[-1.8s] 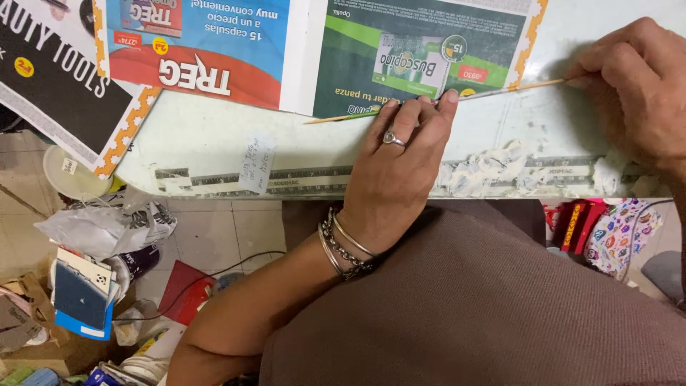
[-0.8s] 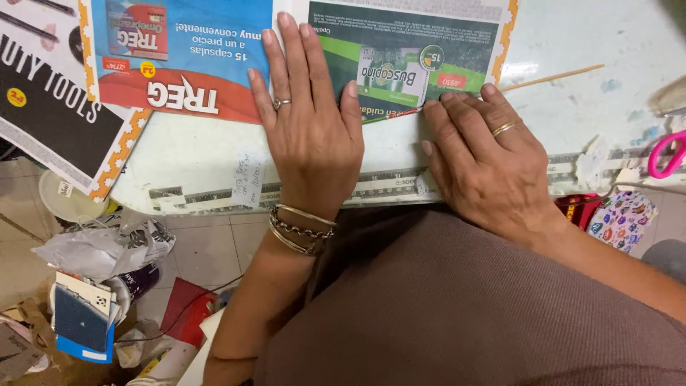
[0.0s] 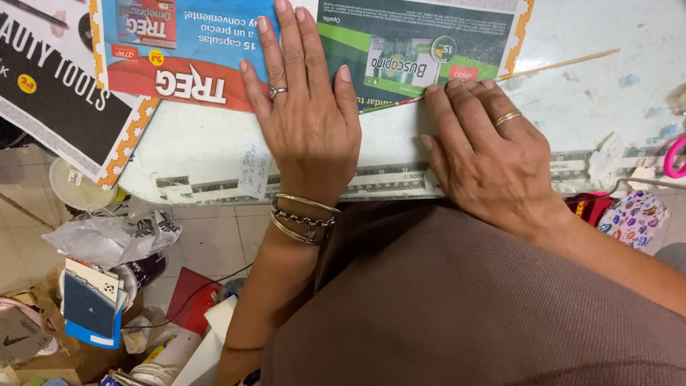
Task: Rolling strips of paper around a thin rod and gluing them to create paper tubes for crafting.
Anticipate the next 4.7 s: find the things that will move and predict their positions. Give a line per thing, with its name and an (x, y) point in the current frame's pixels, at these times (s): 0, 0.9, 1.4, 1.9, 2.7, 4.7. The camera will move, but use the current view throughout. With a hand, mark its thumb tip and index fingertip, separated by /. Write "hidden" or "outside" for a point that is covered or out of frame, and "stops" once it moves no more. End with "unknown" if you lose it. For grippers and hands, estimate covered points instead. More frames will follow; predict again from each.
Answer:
printed flyer paper strip: (313, 54) (308, 53) (308, 49) (309, 45) (298, 48) (307, 56)
thin wooden rod: (466, 88) (468, 72) (468, 64) (470, 59) (450, 58) (434, 71)
left hand: (342, 66)/(300, 13) (309, 63)/(283, 8) (306, 61)/(286, 4) (307, 61)/(287, 3) (250, 56)/(265, 6) (375, 121)/(390, 78)
right hand: (423, 133)/(431, 85) (420, 119)/(419, 80) (418, 107)/(418, 75) (413, 115)/(418, 63) (418, 101)/(407, 64) (585, 40)/(599, 52)

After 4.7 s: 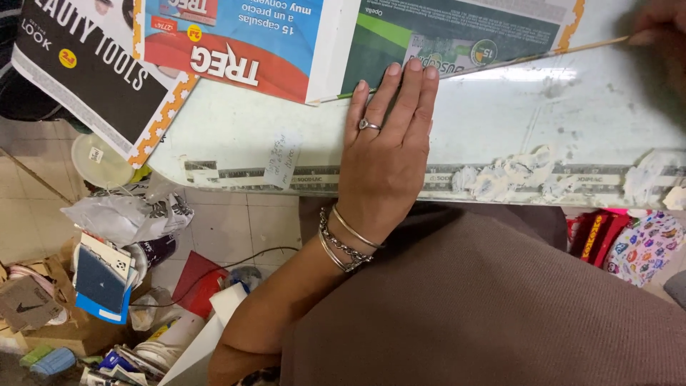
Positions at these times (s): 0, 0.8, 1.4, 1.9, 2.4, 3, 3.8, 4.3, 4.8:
printed flyer paper strip: (343, 47) (337, 51) (350, 11) (350, 17) (341, 17) (342, 23) (341, 23) (338, 20) (339, 17)
thin wooden rod: (472, 71) (457, 71) (457, 60) (449, 59) (441, 51) (434, 54) (436, 54) (436, 50) (437, 48)
left hand: (411, 116)/(432, 73) (416, 113)/(433, 70) (439, 105)/(452, 57) (423, 110)/(430, 57) (331, 126)/(324, 105) (309, 123)/(320, 90) (305, 110)/(317, 85) (293, 106)/(315, 78) (300, 87)/(311, 74)
right hand: (631, 49)/(645, 63) (493, 106)/(488, 75) outside (470, 111)/(476, 58) (470, 96)/(477, 48) (466, 98)/(472, 48) (464, 105)/(463, 58) (459, 95)/(458, 48) (456, 92)/(455, 45)

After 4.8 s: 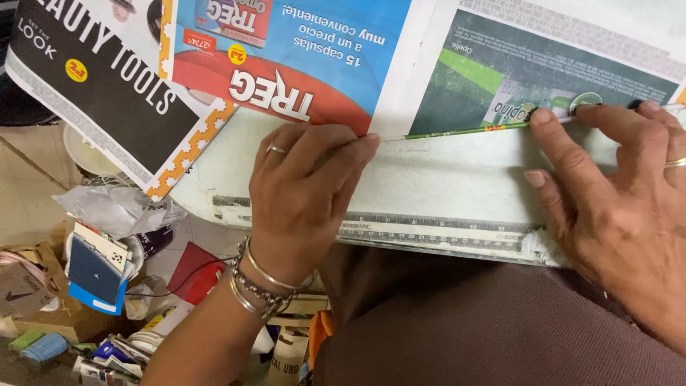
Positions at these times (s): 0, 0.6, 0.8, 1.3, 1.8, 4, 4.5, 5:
printed flyer paper strip: (409, 69) (410, 70) (412, 72) (415, 70) (417, 67) (410, 70) (411, 70) (425, 64)
thin wooden rod: (531, 123) (533, 125) (535, 127) (540, 126) (539, 118) (544, 116) (538, 122) (526, 124)
left hand: (356, 149)/(372, 137) (364, 129)/(369, 140) (352, 126)/(364, 142) (377, 150)/(380, 145) (384, 134)/(377, 141) (470, 170)/(461, 121) (471, 171)/(463, 125) (473, 170)/(472, 120)
right hand: (533, 162)/(543, 112) (536, 164)/(541, 112) (536, 162)/(541, 112) (525, 178)/(540, 114) (524, 158)/(533, 107) unknown

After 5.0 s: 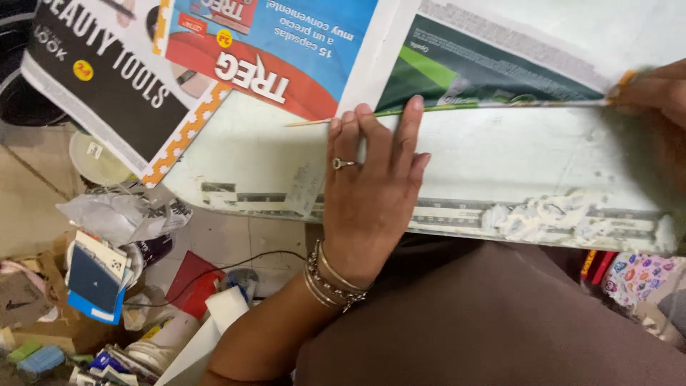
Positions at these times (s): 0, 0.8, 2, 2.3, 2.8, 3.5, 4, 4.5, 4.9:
printed flyer paper strip: (377, 58) (422, 98) (418, 84) (419, 83) (420, 75) (441, 71) (444, 68) (450, 67) (452, 70)
thin wooden rod: (466, 107) (496, 149) (481, 130) (476, 126) (475, 119) (491, 108) (487, 102) (491, 102) (514, 100)
left hand: (429, 152)/(417, 103) (448, 187)/(452, 148) (452, 187)/(410, 113) (454, 179)/(410, 103) (455, 161)/(407, 85) (471, 140)/(425, 65) (467, 129)/(422, 54) (466, 121)/(426, 48) (468, 131)/(439, 55)

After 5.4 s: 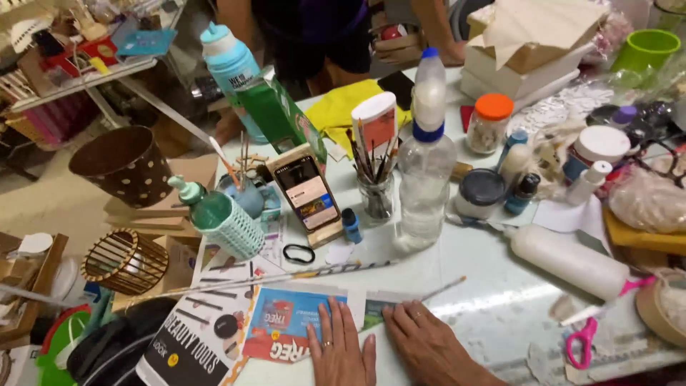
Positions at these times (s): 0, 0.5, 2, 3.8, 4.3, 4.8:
printed flyer paper strip: (348, 311) (358, 314) (367, 312) (350, 318) (344, 322) (353, 321)
thin wooden rod: (384, 323) (390, 325) (403, 332) (403, 331) (380, 338) (407, 335)
left hand: (373, 332)/(344, 302) (380, 349)/(356, 314) (385, 376)/(365, 336) (375, 385)/(356, 343) (372, 379)/(352, 342) (379, 383)/(354, 343)
right hand: (398, 335)/(384, 307) (406, 343)/(393, 320) (408, 336)/(402, 324) unknown

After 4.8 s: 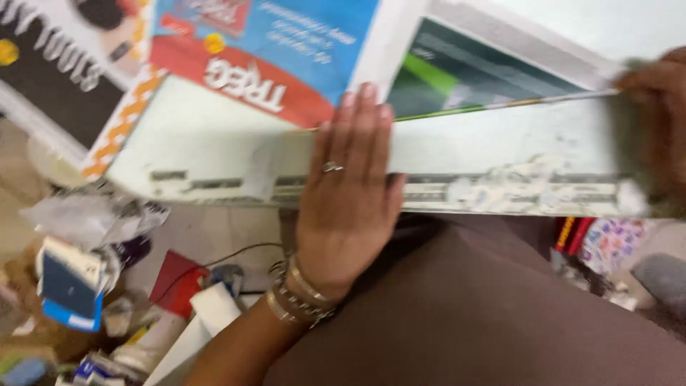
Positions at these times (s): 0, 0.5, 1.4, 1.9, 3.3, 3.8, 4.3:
printed flyer paper strip: (381, 62) (387, 49) (402, 49) (398, 52) (393, 49) (392, 50) (397, 47)
thin wooden rod: (472, 109) (456, 108) (465, 111) (459, 114) (472, 115) stops
left hand: (410, 173)/(390, 108) (427, 170)/(402, 103) (431, 174)/(405, 108) (427, 171)/(401, 108) stops
right hand: (634, 102)/(632, 77) (652, 75)/(656, 66) (634, 79)/(646, 73) (622, 98)/(618, 79) (583, 111)/(596, 95) (543, 127)/(562, 104) (521, 129)/(567, 96)

